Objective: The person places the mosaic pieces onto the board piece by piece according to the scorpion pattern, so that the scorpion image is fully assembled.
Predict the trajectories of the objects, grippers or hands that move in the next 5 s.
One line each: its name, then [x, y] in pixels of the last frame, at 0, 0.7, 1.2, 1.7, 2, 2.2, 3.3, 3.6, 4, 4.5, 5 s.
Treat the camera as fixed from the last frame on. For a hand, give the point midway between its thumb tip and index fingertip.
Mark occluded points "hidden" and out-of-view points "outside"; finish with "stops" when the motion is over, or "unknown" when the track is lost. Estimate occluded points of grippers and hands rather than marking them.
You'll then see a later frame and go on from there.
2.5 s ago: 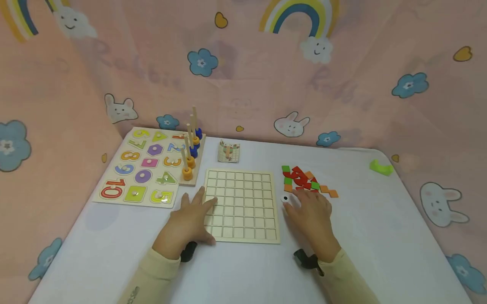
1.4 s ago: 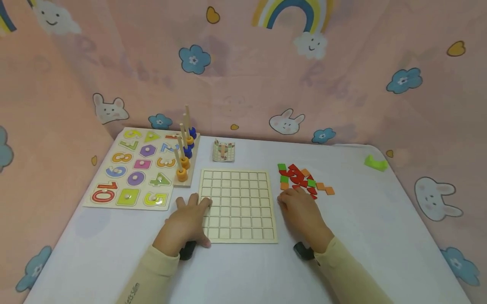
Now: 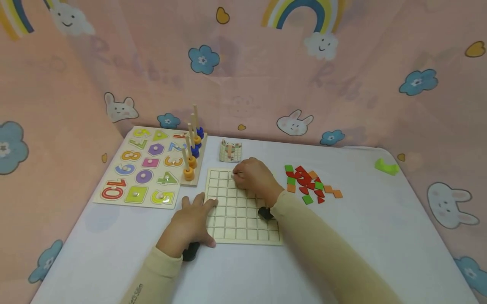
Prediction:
white eye tile: hidden hidden hidden [295, 213] [295, 213] [295, 212] [263, 182] [250, 177] stops
right hand: [242, 174] [239, 178] [249, 161] [290, 188] [300, 213] [299, 214] [269, 184] [256, 178] [257, 180] [257, 179] [278, 169]

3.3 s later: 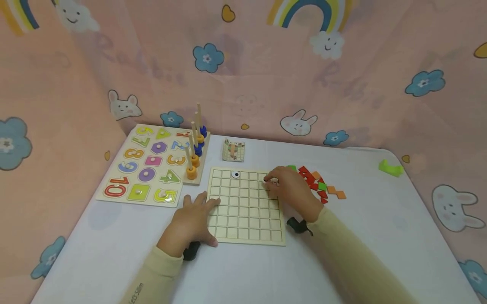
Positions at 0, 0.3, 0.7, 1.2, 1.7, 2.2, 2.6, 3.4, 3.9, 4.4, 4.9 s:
white eye tile: [266, 182] [253, 176] stops
green square tile: [292, 168] [292, 168] [292, 168] [292, 168] [291, 168] [289, 167] [290, 168] [264, 182] stops
right hand: [272, 184] [259, 178] [260, 180] [260, 179] [281, 169] [295, 170] [297, 169] [273, 186] [270, 188] [299, 180] [329, 194]

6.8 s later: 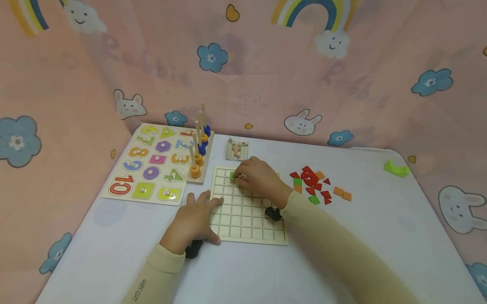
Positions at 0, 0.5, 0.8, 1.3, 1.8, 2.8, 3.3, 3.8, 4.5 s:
orange square tile: [347, 196] [347, 196] [347, 196] [347, 196] [346, 196] [347, 210] [267, 179] [246, 182] [247, 182]
right hand: [242, 180] [237, 185] [236, 183] [267, 171] [349, 192] [353, 217] [276, 184] [255, 184] [277, 175]

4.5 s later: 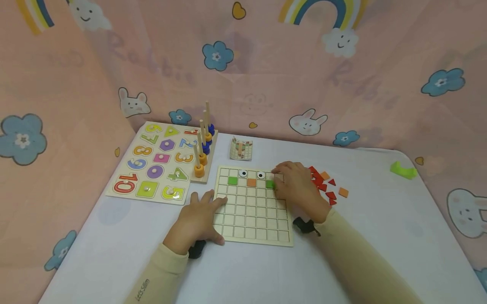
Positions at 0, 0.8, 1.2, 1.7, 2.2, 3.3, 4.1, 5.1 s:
orange square tile: [343, 193] [343, 193] [344, 196] [282, 186] [250, 191] stops
orange square tile: [325, 176] [325, 176] [325, 176] [325, 176] [325, 176] hidden [329, 173] [261, 192]

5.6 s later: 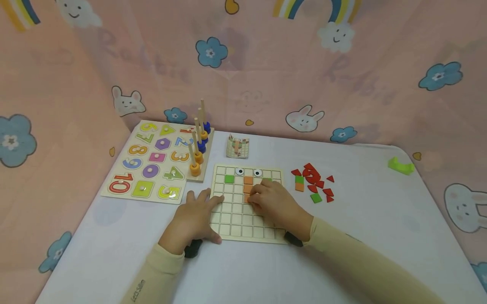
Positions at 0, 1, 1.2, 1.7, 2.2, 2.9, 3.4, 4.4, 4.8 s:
orange square tile: [299, 187] [299, 187] [299, 191] [297, 195] [260, 202] [247, 208] stops
right hand: [257, 203] [307, 195] [309, 197] [307, 200] [269, 207] [257, 214] [256, 213] [328, 207] [322, 207]

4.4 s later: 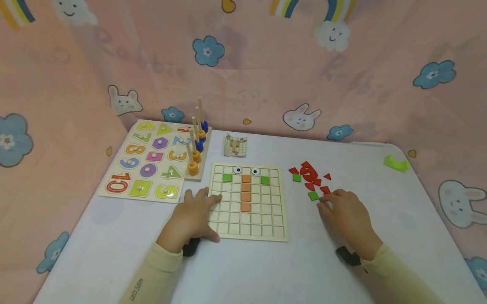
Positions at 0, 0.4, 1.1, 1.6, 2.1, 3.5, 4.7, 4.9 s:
green square tile: [314, 195] [312, 195] [285, 194] [255, 189] [255, 189] [256, 188] hidden hidden
green square tile: [297, 177] [297, 177] [297, 177] [297, 177] [297, 177] [293, 186] [235, 185] [235, 186]
right hand: [326, 205] [319, 205] [293, 198] [263, 192] [264, 190] [303, 189] [246, 186] [245, 188]

